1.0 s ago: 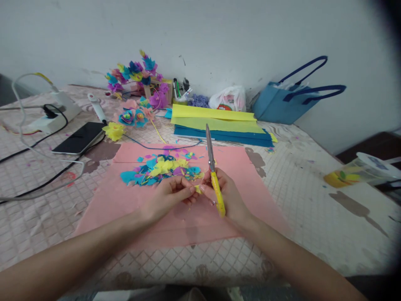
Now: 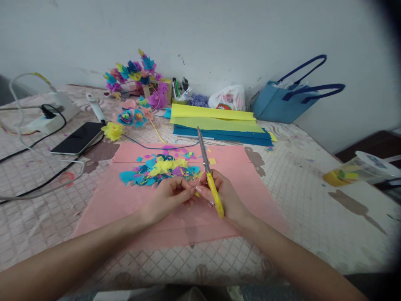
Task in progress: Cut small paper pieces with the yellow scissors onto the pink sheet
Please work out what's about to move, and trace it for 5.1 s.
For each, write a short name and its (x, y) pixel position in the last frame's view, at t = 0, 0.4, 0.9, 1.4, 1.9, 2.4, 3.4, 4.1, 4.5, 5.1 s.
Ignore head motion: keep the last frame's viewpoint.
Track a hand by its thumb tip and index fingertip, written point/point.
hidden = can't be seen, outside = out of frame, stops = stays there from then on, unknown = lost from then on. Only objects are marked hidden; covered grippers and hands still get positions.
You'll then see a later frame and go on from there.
yellow-handled scissors: (209, 175) (210, 174) (210, 174) (209, 173) (206, 173) (207, 174) (196, 187) stops
small yellow paper piece: (197, 194) (194, 190) (194, 191) (193, 189) (194, 185) (190, 180) (172, 154) stops
left hand: (199, 190)/(192, 195) (202, 195)/(198, 200) (202, 200)/(199, 200) (199, 191)/(194, 194) (194, 184)/(189, 189) (191, 179)/(186, 184) (172, 155)/(170, 159) stops
right hand: (195, 188)/(203, 184) (196, 188)/(204, 183) (195, 187)/(204, 183) (195, 186)/(204, 182) (191, 191)/(199, 184) (192, 191)/(200, 185) (185, 198)/(198, 199) (186, 199)/(197, 200) (188, 198)/(199, 201) (193, 193)/(199, 201)

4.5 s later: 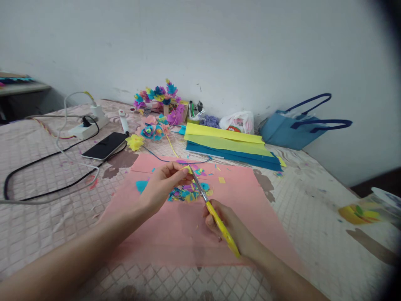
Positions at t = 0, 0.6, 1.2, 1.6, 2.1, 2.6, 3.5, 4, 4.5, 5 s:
yellow-handled scissors: (209, 204) (209, 204) (220, 190) stops
small yellow paper piece: (189, 170) (189, 170) (198, 193) (203, 209) (203, 214) (203, 216) (203, 215) (204, 214) (204, 212) (204, 209)
left hand: (190, 171)/(186, 174) (191, 171)/(186, 175) (203, 192)/(196, 196) (207, 209)/(200, 212) (208, 215)/(200, 217) (208, 217)/(201, 219) (209, 215)/(201, 217) (208, 216)/(201, 218) (207, 214)/(200, 209) (211, 221)/(203, 207)
right hand: (202, 214)/(210, 219) (207, 209)/(209, 219) (208, 203)/(211, 206) (207, 208)/(210, 204) (208, 213)/(211, 207) (207, 215)/(210, 207) (207, 215)/(211, 209) (208, 215)/(212, 209) (208, 212)/(212, 207) (207, 212)/(211, 205)

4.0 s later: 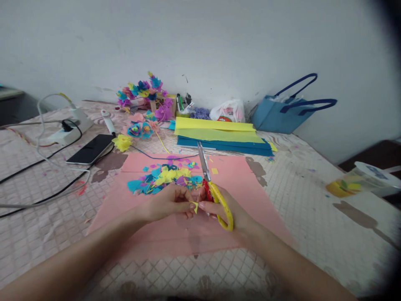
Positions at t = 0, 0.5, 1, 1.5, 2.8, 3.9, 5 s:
small yellow paper piece: (195, 207) (196, 204) (196, 201) (196, 203) (198, 197) (197, 198) (198, 201)
left hand: (200, 208)/(193, 210) (199, 206)/(193, 202) (202, 212)/(195, 200) (204, 213)/(192, 199) (198, 198)/(195, 199) (199, 196)/(194, 192) (200, 201)/(193, 197)
right hand: (199, 206)/(203, 200) (199, 204)/(204, 198) (200, 203)/(203, 196) (199, 202)/(204, 195) (202, 201)/(205, 195) (202, 196)/(209, 193) (201, 201)/(205, 193)

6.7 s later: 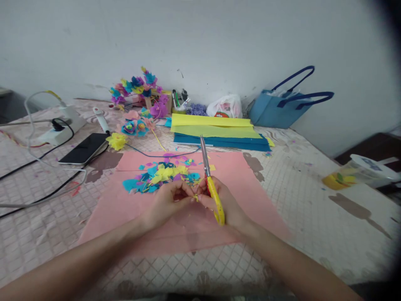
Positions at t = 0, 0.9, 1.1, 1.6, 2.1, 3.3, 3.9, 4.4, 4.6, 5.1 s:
yellow-handled scissors: (209, 178) (208, 179) (208, 179) (210, 175) (211, 174) (212, 175) (209, 177) (205, 182) (200, 192) (200, 196)
small yellow paper piece: (196, 197) (194, 198) (195, 198) (196, 196) (196, 196) (195, 194) (194, 196) (185, 186) (177, 179) (174, 179)
left hand: (196, 199)/(192, 199) (197, 199)/(192, 193) (198, 200)/(193, 192) (196, 189)/(192, 200) (200, 196)/(196, 204) (198, 194)/(191, 197) (198, 194)/(192, 199) (188, 183)/(183, 187) (180, 177)/(175, 180) (177, 177)/(174, 180)
right hand: (197, 198)/(202, 190) (193, 198)/(201, 193) (194, 195)/(201, 190) (196, 193)/(204, 190) (196, 193)/(203, 191) (200, 184)/(204, 189) (197, 195)/(203, 190) (197, 193)/(203, 195) (196, 205)/(203, 205) (199, 208)/(205, 210)

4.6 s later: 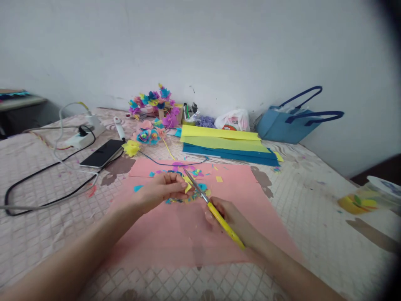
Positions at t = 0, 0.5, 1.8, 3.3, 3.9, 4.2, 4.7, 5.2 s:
yellow-handled scissors: (209, 203) (208, 207) (208, 208) (208, 202) (216, 189) stops
small yellow paper piece: (187, 188) (185, 189) (184, 189) (186, 190) (198, 211) stops
left hand: (190, 186)/(185, 189) (189, 187)/(184, 189) (188, 186)/(182, 189) (190, 189)/(184, 191) (203, 210)/(196, 214) stops
right hand: (204, 216)/(210, 217) (206, 220)/(213, 222) (203, 220)/(213, 222) (202, 216)/(211, 219) (202, 212)/(206, 208) stops

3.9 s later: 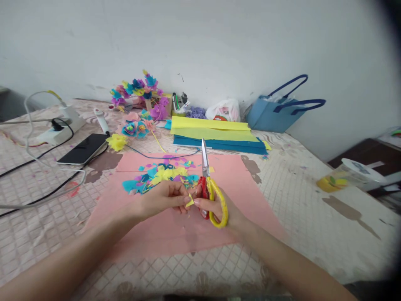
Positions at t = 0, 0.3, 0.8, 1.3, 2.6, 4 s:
small yellow paper piece: (189, 201) (189, 201) (189, 201) (190, 201) (196, 196) (193, 199)
left hand: (194, 199)/(188, 205) (194, 198)/(188, 203) (194, 197)/(188, 202) (195, 198)/(189, 203) (195, 196)/(191, 195) (194, 195)/(191, 189)

